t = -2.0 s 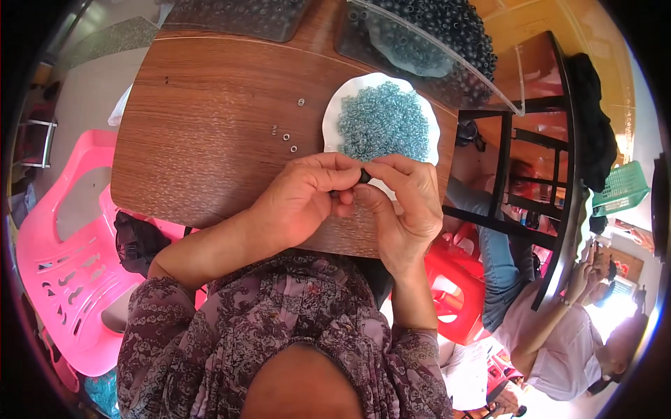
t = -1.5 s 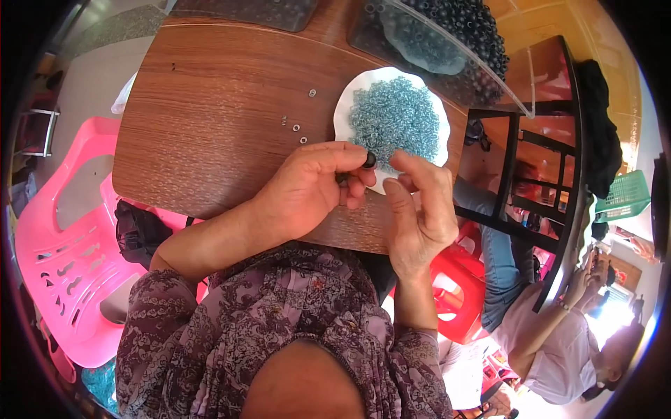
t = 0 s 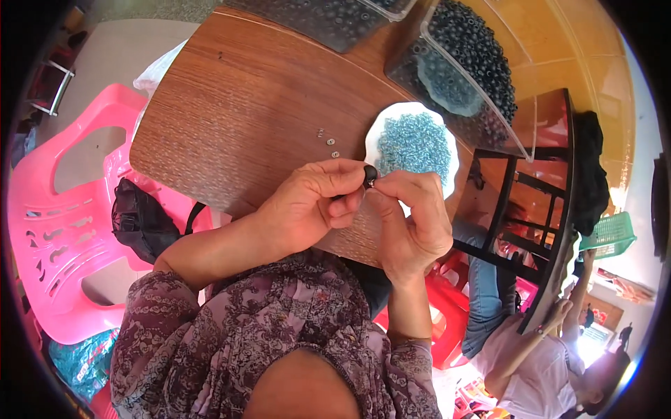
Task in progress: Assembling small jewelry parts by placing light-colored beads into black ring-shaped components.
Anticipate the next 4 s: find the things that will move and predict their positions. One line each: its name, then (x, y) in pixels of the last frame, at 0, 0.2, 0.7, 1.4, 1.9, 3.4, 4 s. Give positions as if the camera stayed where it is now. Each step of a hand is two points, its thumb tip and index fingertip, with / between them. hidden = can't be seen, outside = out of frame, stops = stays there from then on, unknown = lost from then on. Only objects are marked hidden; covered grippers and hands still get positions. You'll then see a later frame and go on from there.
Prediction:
black round hollow bead: (370, 173) (384, 190) (395, 221) (401, 191) (404, 198) (395, 220) (397, 223)
small pale coil spring: (371, 183) (385, 199) (393, 196) (403, 193) (406, 199) hidden hidden
left hand: (353, 167)/(364, 176) (368, 183)/(375, 192) (386, 208)/(387, 221) (390, 181)/(403, 195) (391, 188)/(406, 194) (388, 214)/(397, 214) (395, 223)/(400, 222)
right hand: (374, 191)/(383, 186) (385, 202)/(398, 198) (399, 227)/(402, 209) (379, 228)/(383, 203) (378, 218)/(384, 205) (401, 230)/(412, 222) (402, 235)/(414, 227)

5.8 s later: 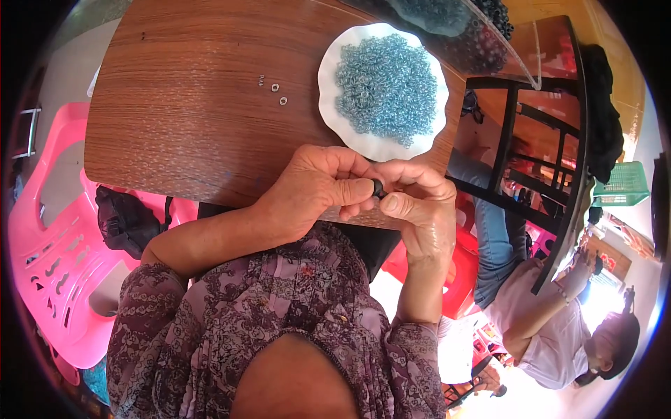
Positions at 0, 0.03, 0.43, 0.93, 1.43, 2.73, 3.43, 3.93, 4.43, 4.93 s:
black round hollow bead: (376, 188) (376, 188) (376, 193) (350, 195) hidden hidden hidden hidden hidden hidden
black round hollow bead: hidden hidden hidden hidden hidden hidden (312, 81) (281, 141) (240, 129) (226, 119)
small pale coil spring: (261, 80) (261, 80) (261, 80) (261, 80) (261, 80) (261, 80) (261, 80) (261, 80) (261, 80) (266, 96)
left hand: (372, 186)/(376, 184) (371, 188)/(376, 186) (372, 189)/(372, 192) (347, 189)/(352, 192) unknown
right hand: (382, 196)/(388, 169) (383, 198)/(386, 167) (377, 202)/(374, 174) (349, 205)/(351, 180) (399, 152)/(408, 128) outside (330, 103)/(330, 72) (301, 151)/(288, 128) (293, 112)/(291, 97) (266, 80)/(262, 76)

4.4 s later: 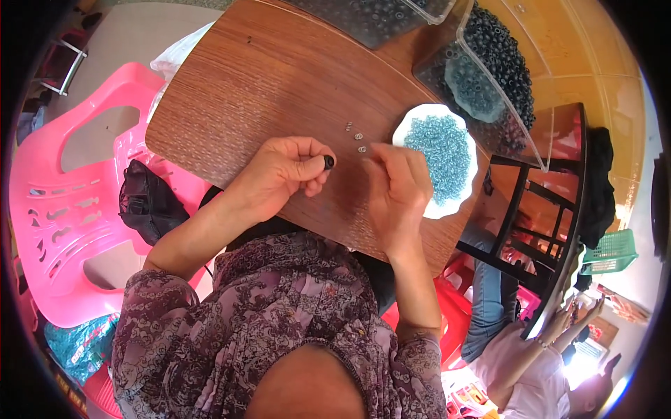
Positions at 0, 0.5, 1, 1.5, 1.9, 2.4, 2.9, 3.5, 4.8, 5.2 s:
black round hollow bead: (328, 161) (318, 149) (347, 164) (387, 185) (398, 192) (398, 200) (426, 205) (416, 194) (412, 205) (413, 208)
small pale coil spring: (349, 126) (356, 142) (365, 162) (394, 186) (404, 195) (416, 200) (429, 206) (418, 195) (414, 206) (414, 209)
left hand: (323, 159)/(329, 163) (312, 146)/(318, 150) (338, 159)/(349, 160) (382, 183)/(391, 180) (392, 191)/(400, 185) (393, 193)/(402, 195) (424, 199)/(429, 202) (413, 188)/(419, 191) (409, 201)/(413, 203) (410, 205)/(412, 207)
right hand: (371, 161)/(376, 149) (347, 126)/(346, 121) (373, 161)/(377, 152) (395, 189)/(405, 185) (402, 196)/(411, 193) (393, 218)/(405, 201) (452, 218)/(459, 210) (525, 100)/(525, 93) (492, 89)/(487, 82) (495, 97)/(490, 87)

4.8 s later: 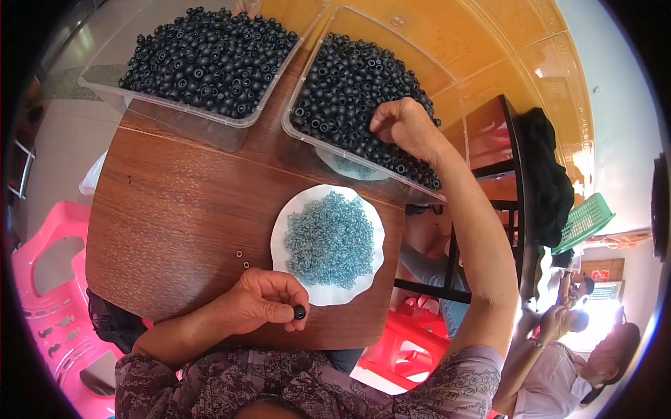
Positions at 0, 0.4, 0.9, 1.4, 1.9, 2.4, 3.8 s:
black round hollow bead: (299, 312) (299, 316) (308, 309) (296, 293) (299, 309) (307, 321) (319, 327)
small pale coil spring: (300, 313) (300, 317) (310, 309) (297, 294) (301, 309) (309, 321) hidden
small black plug insert: hidden hidden hidden (402, 199) (325, 311) (322, 331) (324, 332)
left hand: (291, 312)/(302, 308) (292, 317)/(301, 312) (304, 309)/(310, 306) (288, 291)/(301, 289) (286, 306)/(302, 301) (295, 317)/(310, 312) (316, 328)/(322, 319)
right hand: (385, 133)/(378, 127) (388, 143)/(379, 134) (392, 130)/(389, 125) (408, 198)/(406, 186) (329, 314)/(332, 296) (326, 333)/(331, 324) (326, 335)/(330, 322)

